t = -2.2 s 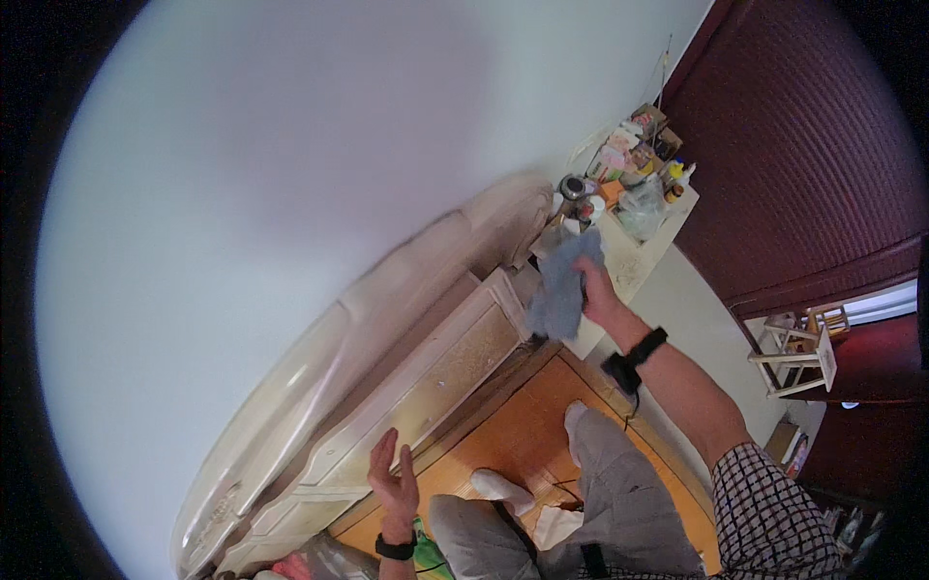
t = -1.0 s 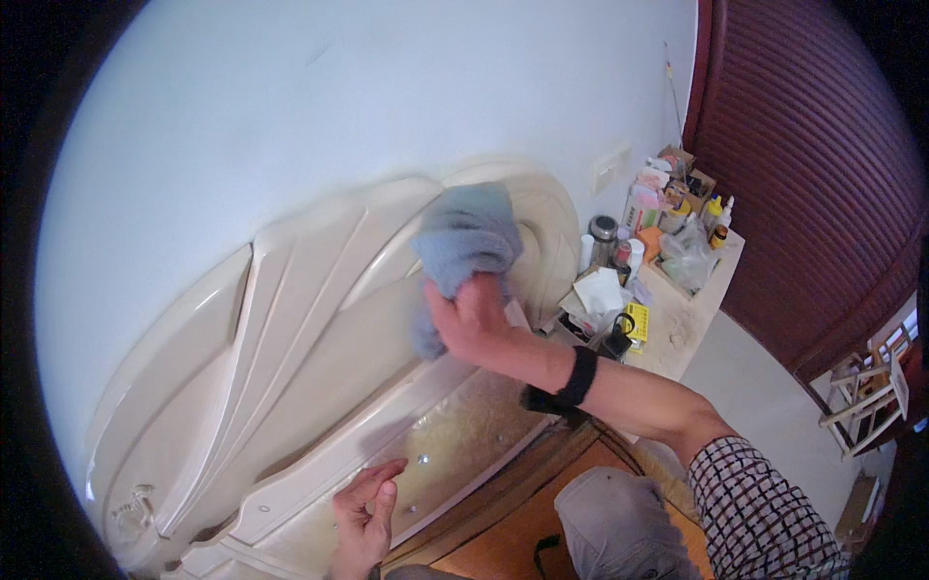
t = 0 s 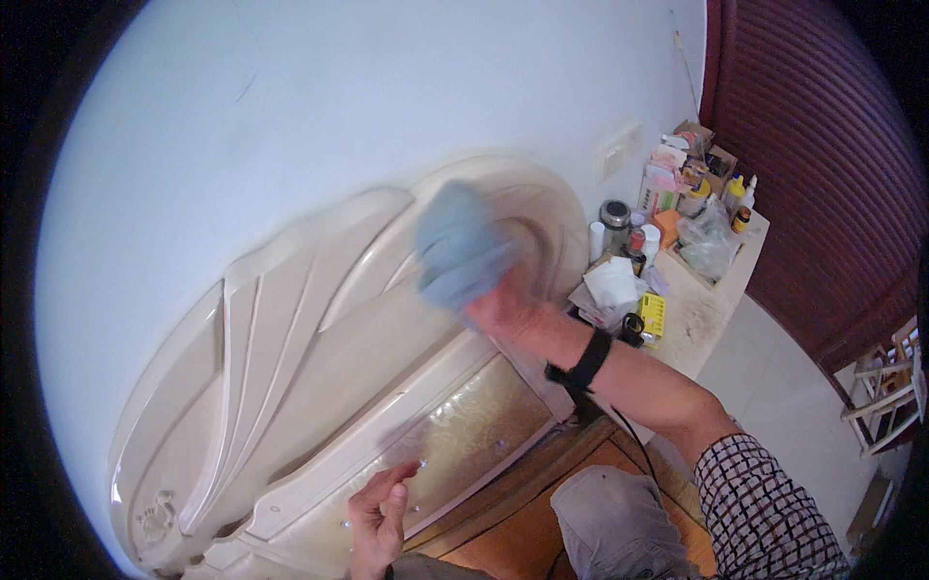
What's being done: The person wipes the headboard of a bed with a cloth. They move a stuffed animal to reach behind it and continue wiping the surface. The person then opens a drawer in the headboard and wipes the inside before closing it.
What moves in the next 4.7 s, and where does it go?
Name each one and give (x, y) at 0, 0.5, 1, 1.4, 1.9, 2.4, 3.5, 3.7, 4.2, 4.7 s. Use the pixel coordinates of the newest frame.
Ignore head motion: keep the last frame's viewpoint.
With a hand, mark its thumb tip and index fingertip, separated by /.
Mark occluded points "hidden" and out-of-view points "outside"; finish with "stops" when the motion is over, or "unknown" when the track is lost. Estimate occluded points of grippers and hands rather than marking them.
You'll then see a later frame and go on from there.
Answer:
blue-gray cleaning cloth: (462, 246) (517, 208) (466, 224) (365, 343) (454, 337) (543, 254) (560, 269) (559, 281) (529, 256) (541, 290)
left hand: (400, 483)/(414, 472) (418, 489)/(429, 474) (419, 502)/(427, 484) (440, 496)/(445, 479) (415, 491)/(414, 469) (404, 485)/(394, 461) (400, 489)/(392, 466) (407, 484)/(400, 462) stops
right hand: (457, 282)/(447, 254) (484, 262)/(482, 235) (435, 269)/(428, 255) (364, 383)/(340, 368) (464, 330)/(469, 311) (535, 240)/(547, 233) (573, 230)/(566, 249) (581, 239)/(563, 258) (526, 236)/(529, 230) (531, 283)/(544, 280)

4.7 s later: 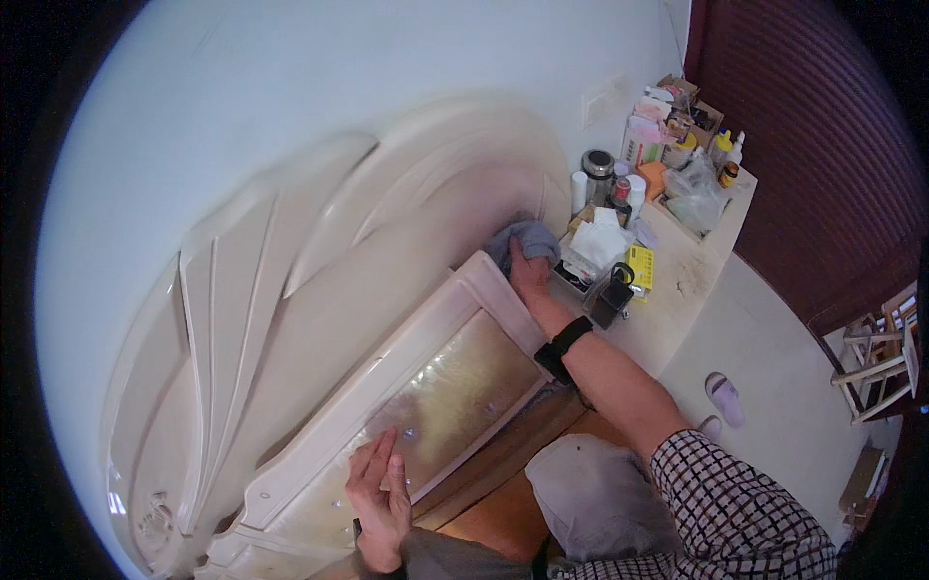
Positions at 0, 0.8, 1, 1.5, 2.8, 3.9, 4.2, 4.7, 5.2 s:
blue-gray cleaning cloth: (523, 244) (497, 197) (477, 218) (360, 338) (458, 234) (447, 226) (376, 359) (522, 217) (536, 279)
cream and gold hinged headboard door: (396, 415) (396, 415) (396, 415) (396, 415) (395, 416) (454, 485) (454, 487) (472, 463) (487, 454)
left hand: (397, 454)/(390, 434) (409, 457)/(400, 432) (418, 454)/(410, 429) (420, 447)/(412, 426) (362, 429)/(322, 411) (428, 552)/(409, 538) (429, 554)/(409, 541) (412, 551)/(395, 532) (395, 547)/(378, 532)
right hand: (512, 237)/(525, 234) (458, 204)/(477, 191) (418, 263)/(424, 246) (383, 374)/(374, 365) (455, 251)/(462, 233) (414, 249)/(427, 254) (364, 375)/(374, 368) (570, 110)/(534, 117) (521, 256)/(507, 245)

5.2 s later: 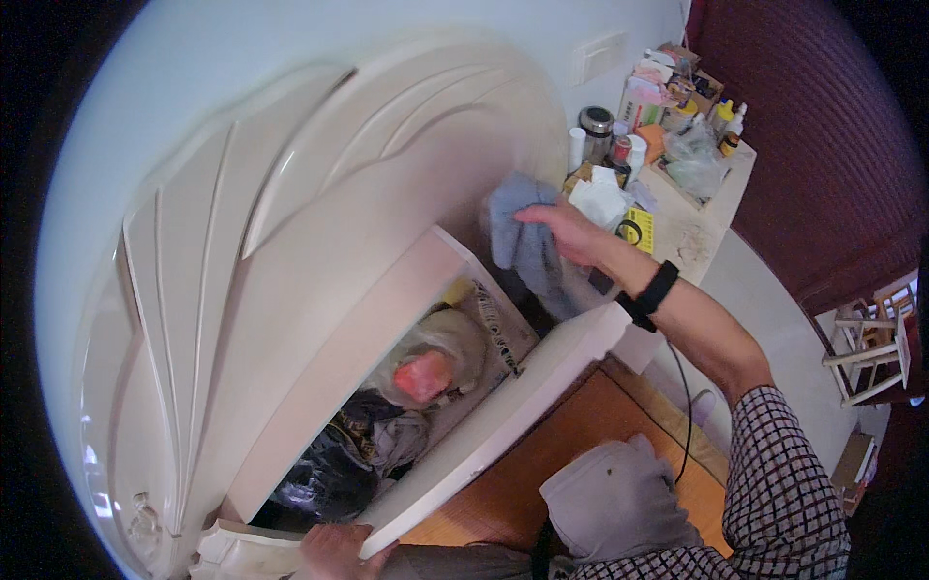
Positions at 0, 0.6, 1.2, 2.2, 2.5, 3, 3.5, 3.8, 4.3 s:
blue-gray cleaning cloth: (531, 239) (519, 213) (421, 300) (278, 506) (231, 503) (242, 488) (253, 450) (275, 394) (318, 287)
cream and gold hinged headboard door: (482, 435) (425, 481) (376, 532) outside (347, 567) (364, 551) (382, 538) (383, 537) (395, 522)
left hand: (388, 543)/(369, 528) (396, 540)/(376, 527) (423, 548)/(405, 532) (250, 522)/(250, 508) (205, 513)/(203, 504) (213, 477)/(212, 478) (255, 398)/(233, 410) (303, 335)/(247, 348) (387, 255)/(310, 234)
right hand: (515, 214)/(499, 203) (546, 175)/(522, 170) (386, 250)/(385, 240) outside/(285, 543) (412, 572)/(384, 536) (460, 537)/(426, 505) (498, 534)/(455, 510) (509, 532)/(466, 506) (510, 516)/(470, 487)

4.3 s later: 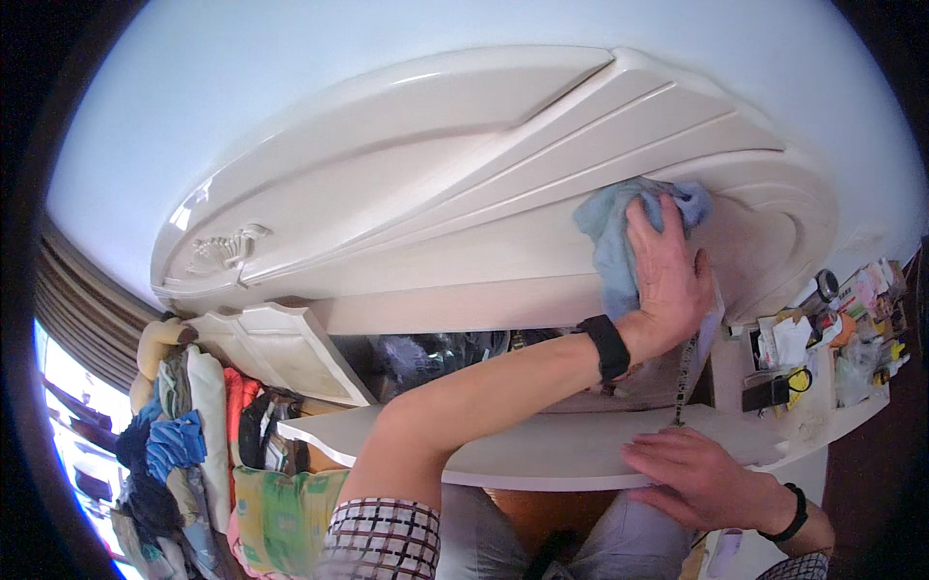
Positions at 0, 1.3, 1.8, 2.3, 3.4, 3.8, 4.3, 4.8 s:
blue-gray cleaning cloth: (630, 232) (359, 306) (473, 298) (649, 287) (417, 308) (653, 287) (724, 307) (748, 297)
cream and gold hinged headboard door: (534, 447) (493, 447) (512, 450) (498, 456) (546, 448) (593, 447) (632, 446) (632, 446)
left hand: (694, 259)/(663, 196) (369, 308)/(350, 289) (526, 322)/(506, 289) (686, 342)/(706, 300) (446, 337)/(438, 316) (674, 328)/(672, 298) (741, 330)/(740, 321) (751, 313)/(750, 266)
right hand: (633, 505)/(628, 462) (605, 506)/(597, 471) (613, 507)/(607, 474) (626, 506)/(616, 470) (590, 506)/(584, 473) (627, 505)/(626, 471) (758, 350)/(777, 290) (765, 291)/(767, 265)

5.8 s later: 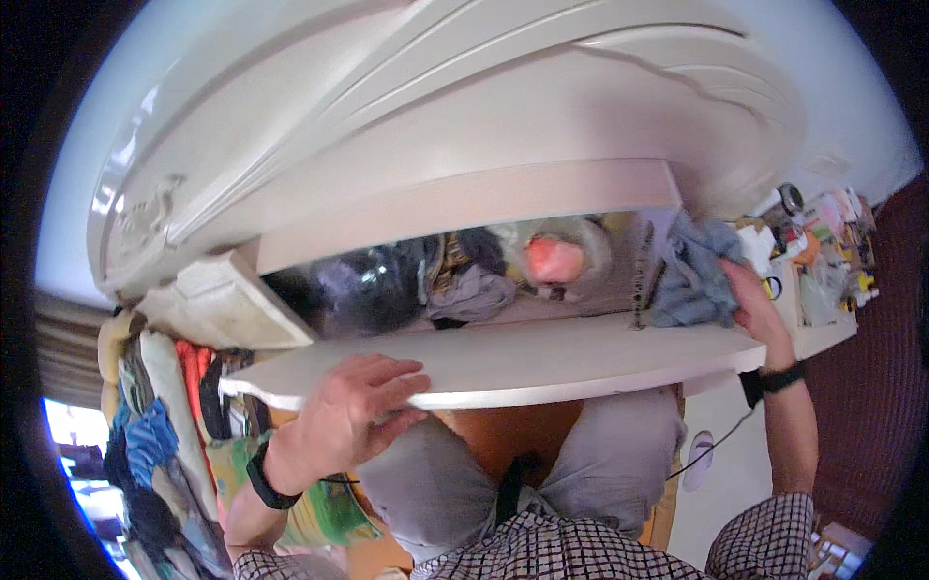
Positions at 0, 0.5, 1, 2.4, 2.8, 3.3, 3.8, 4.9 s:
blue-gray cleaning cloth: (694, 273) (786, 263) (244, 364) (844, 339) (298, 441) (392, 390) (240, 356) (274, 390)
cream and gold hinged headboard door: (491, 365) (459, 377) (459, 377) (459, 377) (459, 377) (409, 367) (427, 368) (422, 289)
left hand: (419, 422)/(426, 384) (327, 422)/(261, 365) (328, 414)/(249, 381) (298, 440)/(234, 383) (415, 542)/(391, 452) (376, 428)/(370, 355) (231, 382)/(219, 358) (255, 401)/(254, 388)
right hand: (723, 263)/(716, 257) (827, 302)/(831, 258) (260, 379)/(269, 375) (843, 365)/(858, 336) (340, 541)/(303, 446) (509, 435)/(489, 375) (569, 412)/(549, 364) (558, 265)/(551, 226)

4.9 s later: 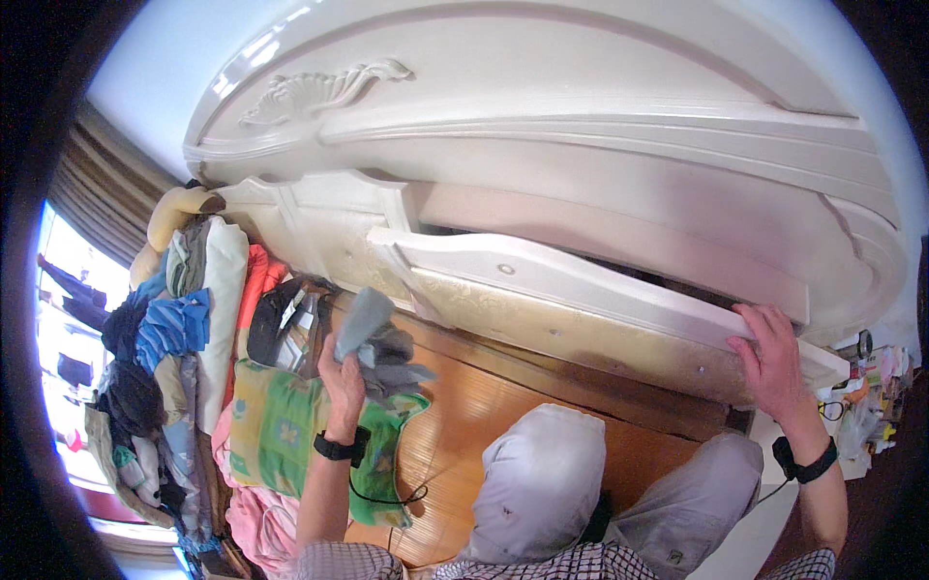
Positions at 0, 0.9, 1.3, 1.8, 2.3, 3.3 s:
blue-gray cleaning cloth: (374, 345) (487, 376) (509, 357) (349, 229) (399, 300) (373, 219)
cream and gold hinged headboard door: (595, 312) (603, 287) stops
left hand: (348, 348)/(350, 333) (458, 373)/(463, 363) (473, 364)/(483, 354) (373, 255)/(351, 235) (416, 314)/(395, 302) (398, 235)/(382, 216)
right hand: (737, 341)/(744, 309) (731, 436)/(735, 400) (726, 459)/(725, 431) (723, 438)/(722, 415) (711, 434)/(712, 411) (712, 431)/(714, 413)

